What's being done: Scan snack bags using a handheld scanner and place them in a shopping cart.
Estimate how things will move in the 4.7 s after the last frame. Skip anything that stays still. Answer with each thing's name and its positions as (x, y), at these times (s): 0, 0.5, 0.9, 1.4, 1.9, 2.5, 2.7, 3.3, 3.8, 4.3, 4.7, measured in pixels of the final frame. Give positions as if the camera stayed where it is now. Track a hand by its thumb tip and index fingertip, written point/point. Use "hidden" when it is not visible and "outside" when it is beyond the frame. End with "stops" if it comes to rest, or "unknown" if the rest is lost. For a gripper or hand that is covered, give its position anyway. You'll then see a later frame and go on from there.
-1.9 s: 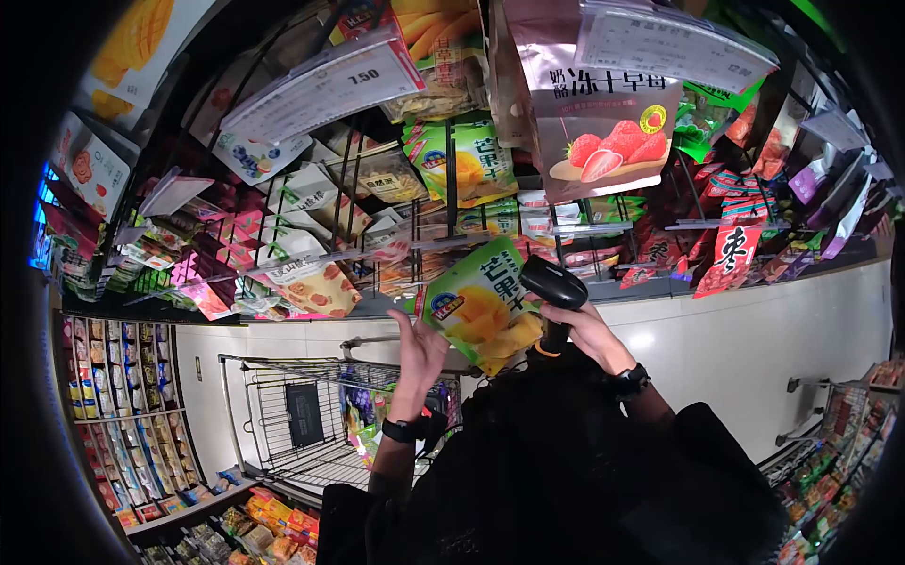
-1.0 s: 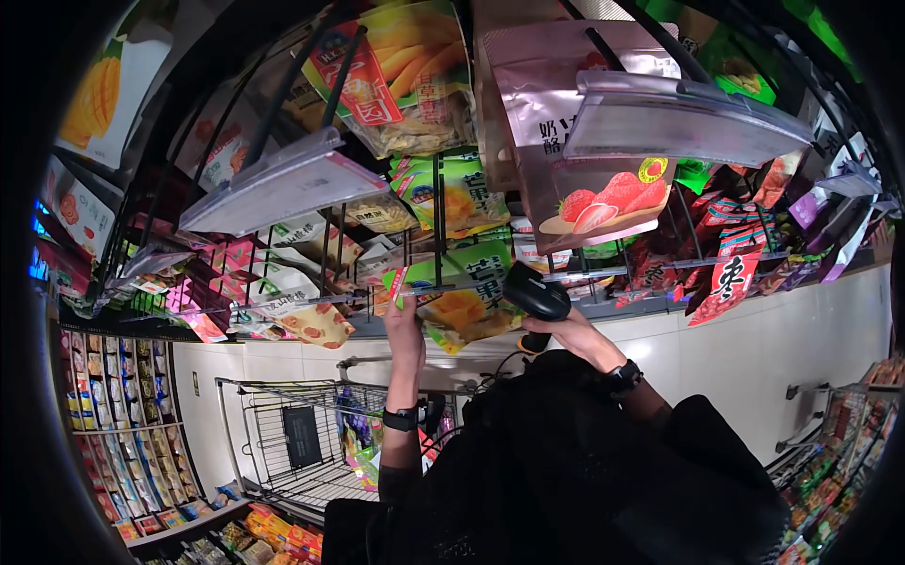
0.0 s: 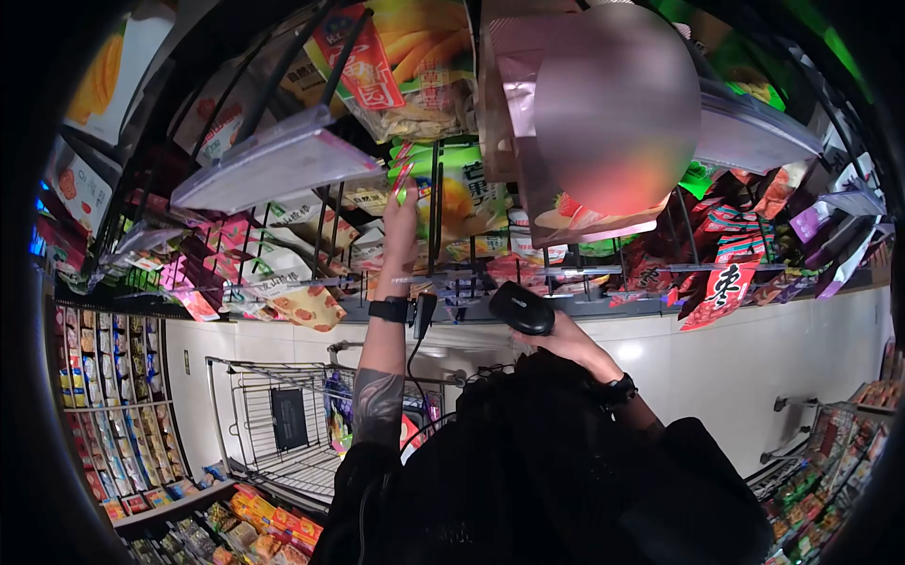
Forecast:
white and red dried apple bag: (410, 435) (410, 435) (410, 435) (410, 435) (374, 452) (387, 440) (380, 443) (377, 499) (512, 492) (472, 486) (507, 420)
black handheld barcode scanner: (522, 311) (493, 340) (431, 391) (411, 452) (420, 458) (434, 462) (427, 468) (507, 446) (638, 445) (651, 492) (661, 461)
left hand: (413, 183)/(418, 184) (372, 254)/(378, 246) (302, 351)/(305, 345) (314, 455)/(314, 452) (385, 464)/(380, 460) (403, 450)/(401, 449) (400, 448)/(389, 445) (369, 472)/(361, 466) (470, 516)/(462, 524) (448, 516)/(479, 465) (525, 469)/(533, 466)
right hand: (517, 340)/(516, 318) (491, 363)/(495, 360) (432, 413)/(439, 409) (416, 472)/(419, 450) (422, 478)/(428, 464) (437, 485)/(447, 465) (428, 490)/(442, 475) (510, 469)/(516, 455) (642, 468)/(634, 455) (662, 508)/(652, 484) (654, 486)/(646, 447)

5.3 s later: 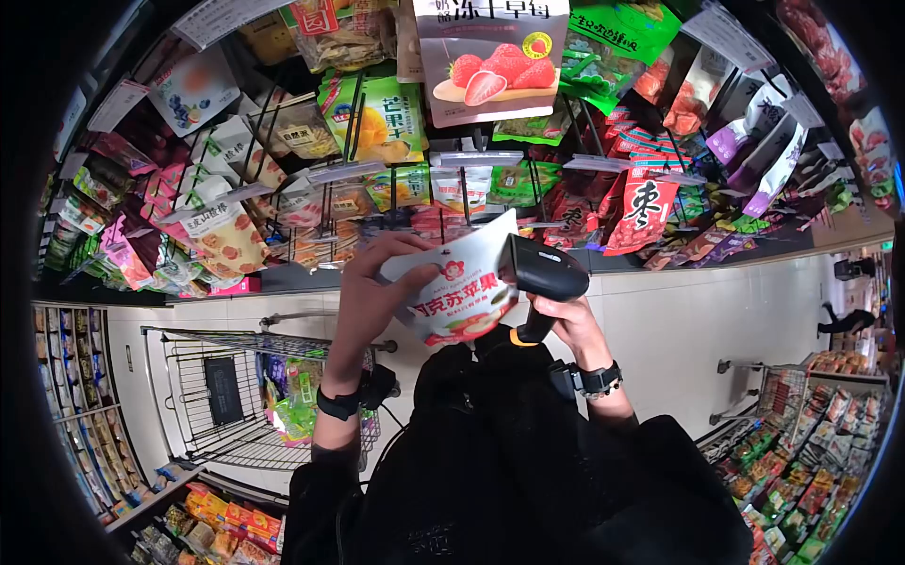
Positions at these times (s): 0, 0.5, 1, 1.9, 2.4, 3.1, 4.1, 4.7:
white and red dried apple bag: (458, 285) (483, 259) (488, 200) (480, 198) (459, 100) (464, 110) hidden hidden
black handheld barcode scanner: (544, 275) (548, 236) (527, 261) (531, 249) (547, 258) (563, 312) (559, 363) (533, 374)
left hand: (433, 274)/(424, 262) (440, 235)/(443, 230) (437, 186)/(438, 182) (443, 168)/(442, 165) (448, 98)/(441, 107) (486, 118)/(463, 105) (355, 440)/(349, 439) (364, 455)/(360, 449)
right hand: (535, 305)/(525, 268) (545, 237)/(533, 223) (520, 275)/(512, 264) (524, 259)/(516, 252) (538, 267)/(530, 261) (548, 320)/(547, 309) (552, 378)/(546, 369) (525, 386)/(522, 381)

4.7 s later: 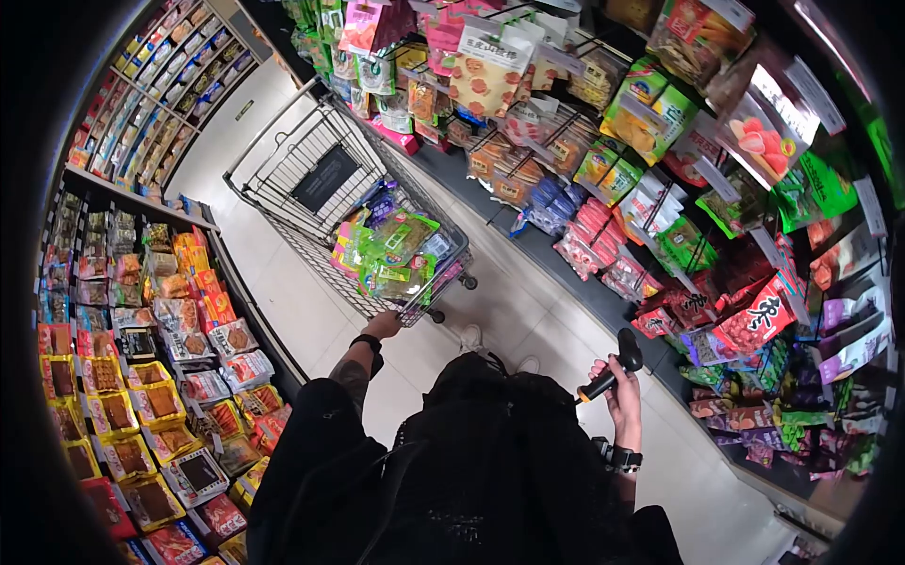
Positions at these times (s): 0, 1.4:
black handheld barcode scanner: (625, 356) (542, 349)
metal shopping cart: (359, 215) (358, 237)
left hand: (399, 320)/(397, 314) (414, 380)/(417, 372)
right hand: (614, 359)/(609, 357) (529, 358)/(531, 358)

